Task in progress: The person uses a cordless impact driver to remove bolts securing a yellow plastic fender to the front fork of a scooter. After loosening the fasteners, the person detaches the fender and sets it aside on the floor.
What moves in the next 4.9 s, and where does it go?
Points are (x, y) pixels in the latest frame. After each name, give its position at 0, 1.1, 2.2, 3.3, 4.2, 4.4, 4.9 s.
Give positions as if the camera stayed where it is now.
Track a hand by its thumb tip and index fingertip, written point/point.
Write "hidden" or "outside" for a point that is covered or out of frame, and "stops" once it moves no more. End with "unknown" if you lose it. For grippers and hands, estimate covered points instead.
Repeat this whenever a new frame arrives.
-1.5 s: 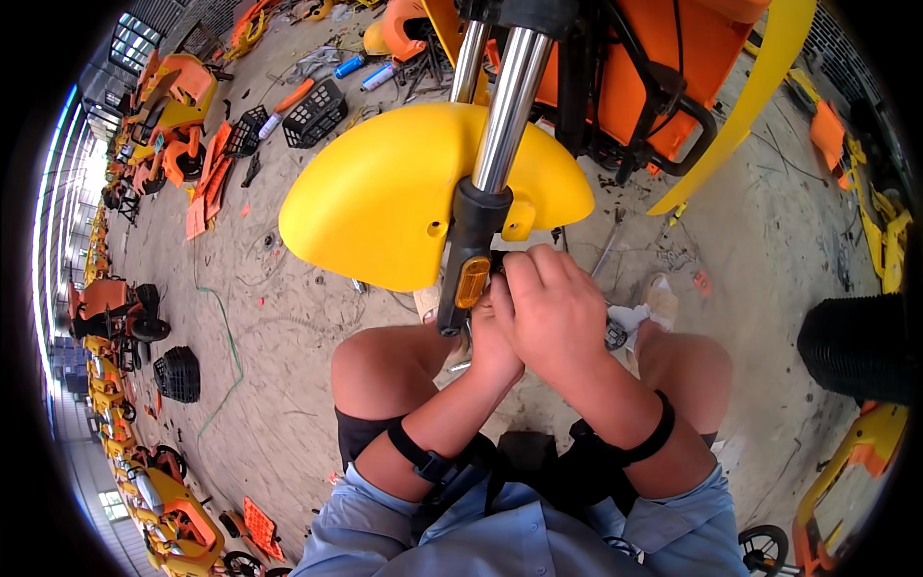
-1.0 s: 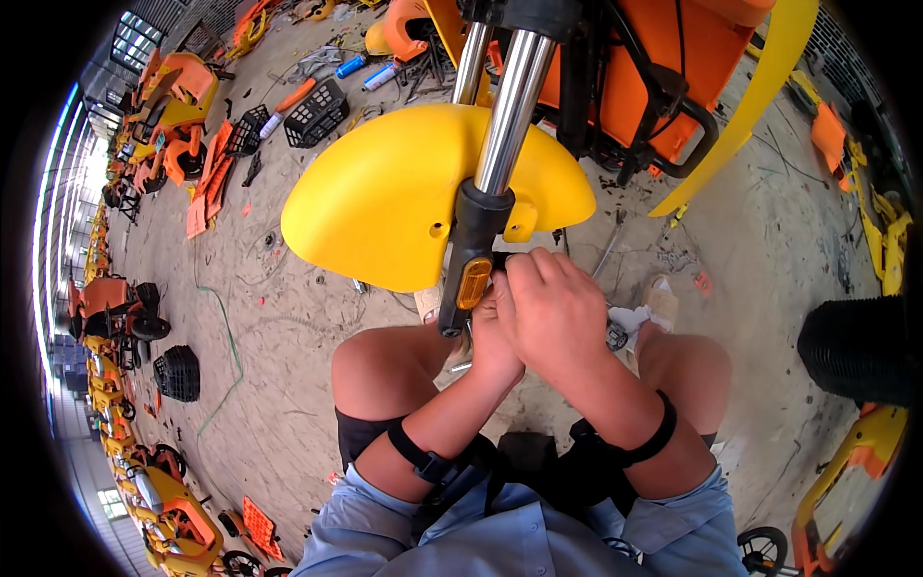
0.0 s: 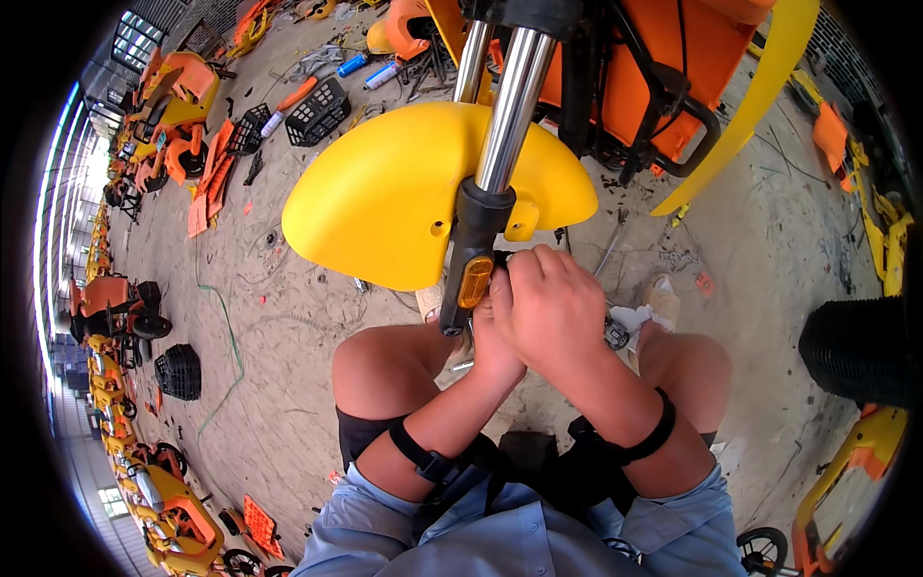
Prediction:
grey cordless impact driver: (616, 335) hidden (600, 339) (708, 344) (573, 354) (564, 360) (565, 350)
black wire cable guide: hidden (509, 257) (482, 275) (527, 253) (536, 257) stops
left hand: (508, 279)/(532, 289) (508, 267)/(535, 265) (501, 274)/(517, 274) (538, 266)/(551, 264) (541, 257)/(561, 264) (536, 258)/(559, 267) (533, 258)/(559, 267)
right hand: (506, 283)/(522, 281) (521, 265)/(548, 272) (581, 360)/(598, 365) (653, 386)/(675, 345) (552, 384)/(556, 322) (550, 381)/(556, 315) (549, 375)/(561, 310)

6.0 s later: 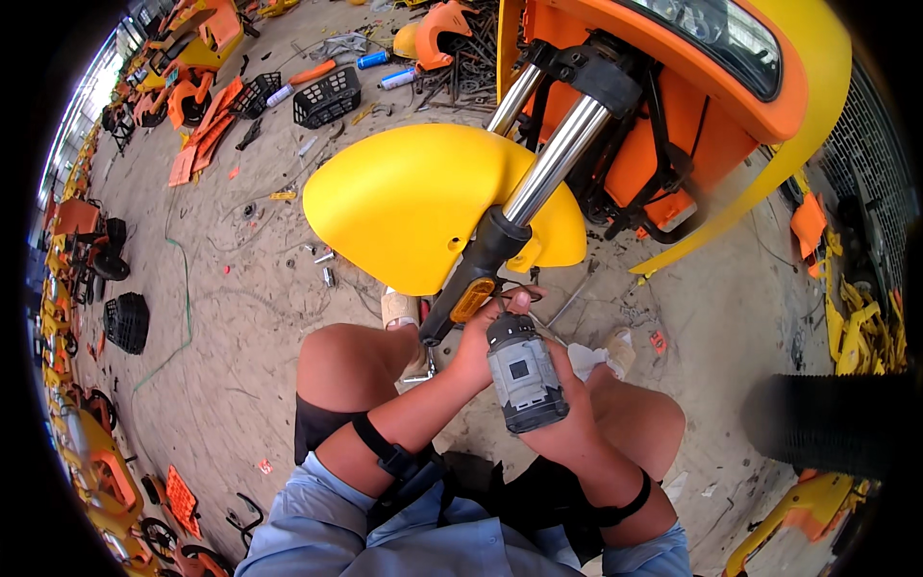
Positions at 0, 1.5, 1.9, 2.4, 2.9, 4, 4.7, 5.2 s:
grey cordless impact driver: (525, 375) (519, 373) (517, 372) (515, 372) (508, 372) stops

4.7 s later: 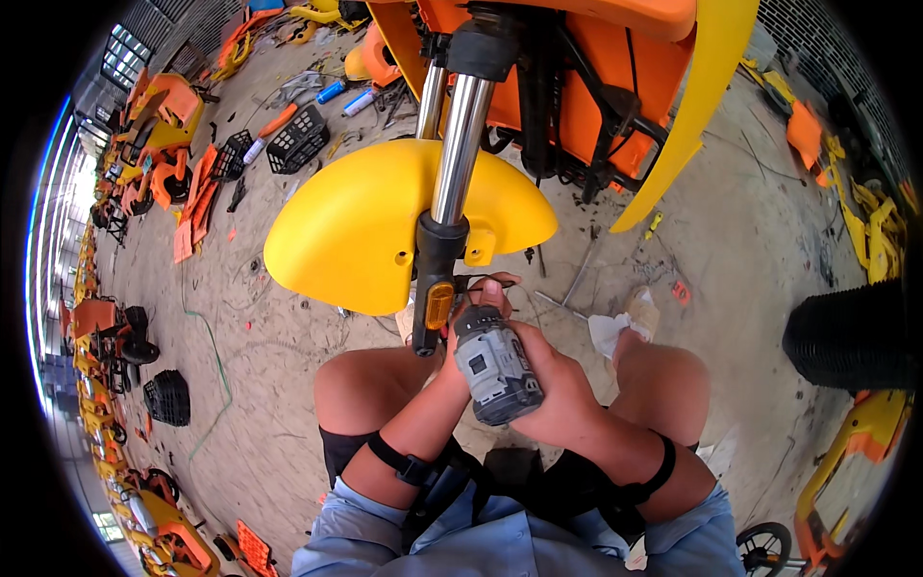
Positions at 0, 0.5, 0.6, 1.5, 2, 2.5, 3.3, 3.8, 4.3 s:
grey cordless impact driver: (496, 366) (496, 367) (497, 367) (521, 375) (543, 361) (531, 355) (521, 349) (526, 341) (526, 342)
left hand: (497, 279)/(516, 280) (494, 276)/(514, 281) (495, 276)/(514, 281) (488, 284)/(508, 294) (488, 283)/(513, 284) (484, 284)/(498, 277) (479, 283)/(499, 276) (482, 279)/(502, 273) (448, 349)/(425, 355)
right hand: (489, 403)/(506, 322) (488, 402)/(505, 318) (489, 402)/(506, 317) (514, 407)/(526, 326) (530, 393)/(539, 328) (533, 383)/(535, 322) (526, 374)/(543, 312) (532, 356)/(549, 301) (539, 359)/(544, 304)

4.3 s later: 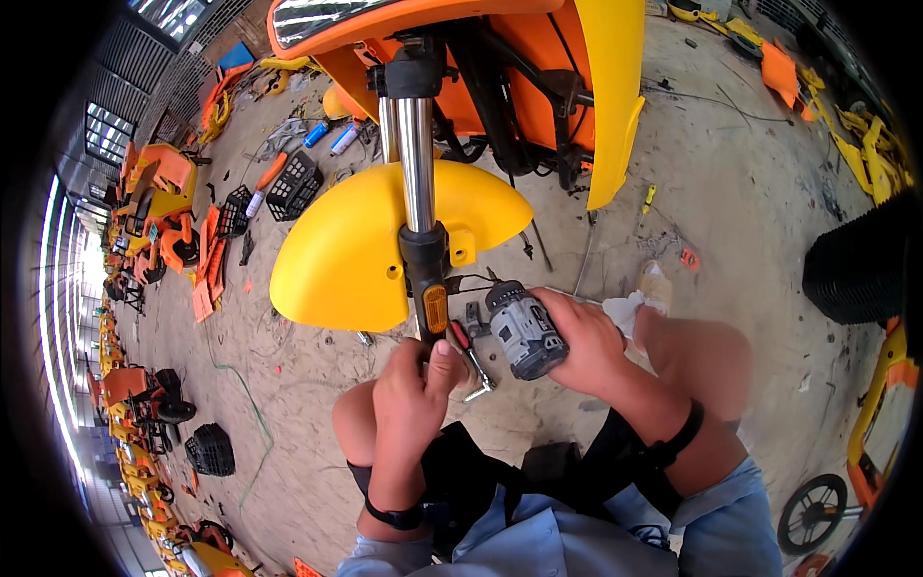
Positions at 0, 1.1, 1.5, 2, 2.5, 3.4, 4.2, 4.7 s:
grey cordless impact driver: (525, 332) (499, 370) (509, 338) (544, 300) (521, 331) (510, 355) (526, 342) (521, 348)
left hand: (451, 352)/(433, 361) (442, 330)/(431, 319) (442, 331)/(430, 316) (446, 332)/(434, 319) (445, 332)/(432, 319) (444, 330)/(431, 316) (448, 319)/(424, 310) (465, 303)/(433, 286)
right hand: (541, 347)/(534, 293) (531, 360)/(512, 337) (544, 339)/(529, 307) (531, 332)/(548, 268) (509, 361)/(529, 292) (539, 372)/(526, 317) (523, 372)/(534, 301) (526, 380)/(522, 312)

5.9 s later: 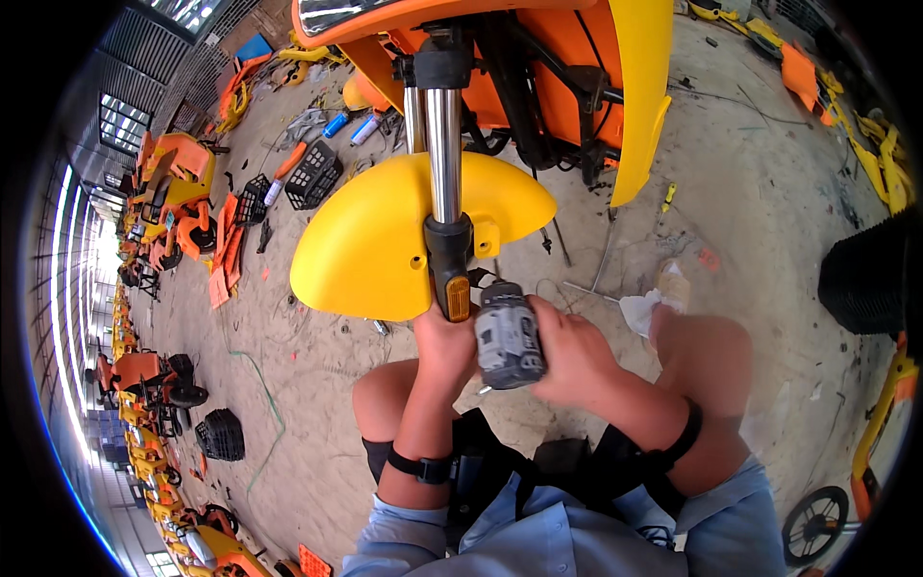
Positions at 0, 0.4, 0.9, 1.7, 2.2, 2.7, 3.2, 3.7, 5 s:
grey cordless impact driver: (508, 338) (553, 342) (537, 337) (524, 343) (514, 381) (519, 355) (557, 314) (559, 325) (562, 336)
left hand: (472, 307)/(456, 279) (476, 311)/(457, 287) (475, 311)/(456, 289) (470, 315)/(460, 297) (472, 312)/(458, 293) (477, 313)/(457, 292) (484, 290)/(453, 280) (482, 290)/(448, 274) (471, 301)/(432, 283)
right hand: (533, 367)/(529, 297) (543, 385)/(541, 314) (547, 367)/(542, 307) (555, 367)/(540, 318) (554, 383)/(527, 342) (549, 372)/(538, 320) (553, 345)/(564, 282) (550, 355)/(567, 290) (559, 366)/(564, 305)

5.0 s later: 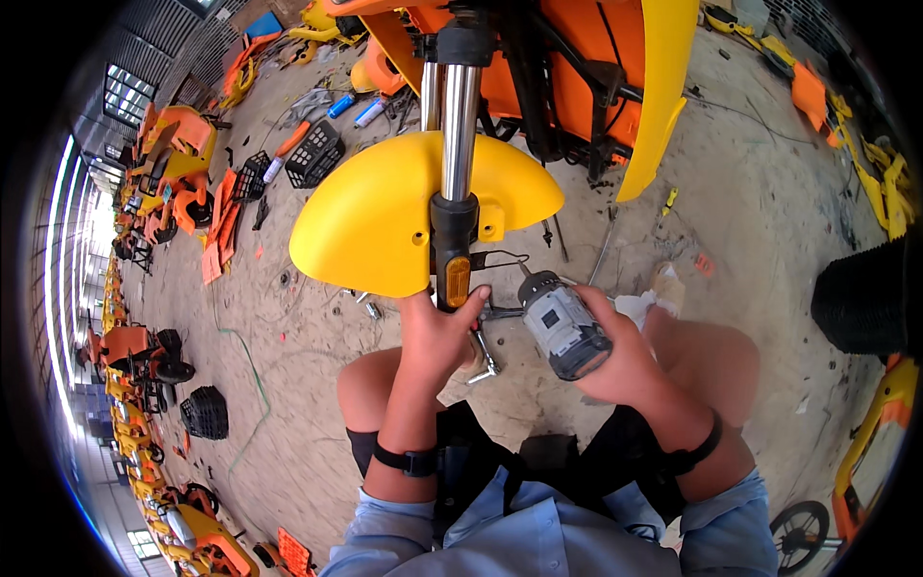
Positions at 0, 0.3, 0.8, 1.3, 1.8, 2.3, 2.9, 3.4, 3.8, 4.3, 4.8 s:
grey cordless impact driver: (562, 326) (602, 310) (583, 304) (553, 326) (535, 328) (537, 327) (543, 332) (580, 269) (580, 265) (573, 264) (581, 265)
scooter front fork with yellow fender: (454, 216) (454, 216) (454, 216) (454, 216) (454, 216) (454, 216) (479, 219) (467, 216) stops
left hand: (474, 284)/(436, 263) (478, 344)/(456, 354) (505, 248)/(526, 241) (507, 248)/(534, 253) (512, 253)/(533, 259) (515, 253)/(538, 259) (526, 252)/(541, 261) (513, 246)/(532, 250) (509, 248)/(527, 250) (507, 246)/(525, 247) (524, 304)/(518, 307)
right hand: (558, 356)/(566, 296) (581, 347)/(594, 285) (564, 339)/(577, 278) (543, 359)/(552, 292) (532, 360)/(543, 299) (542, 359)/(543, 290) (567, 347)/(550, 288) (566, 303)/(578, 247) (557, 303)/(575, 248) stops

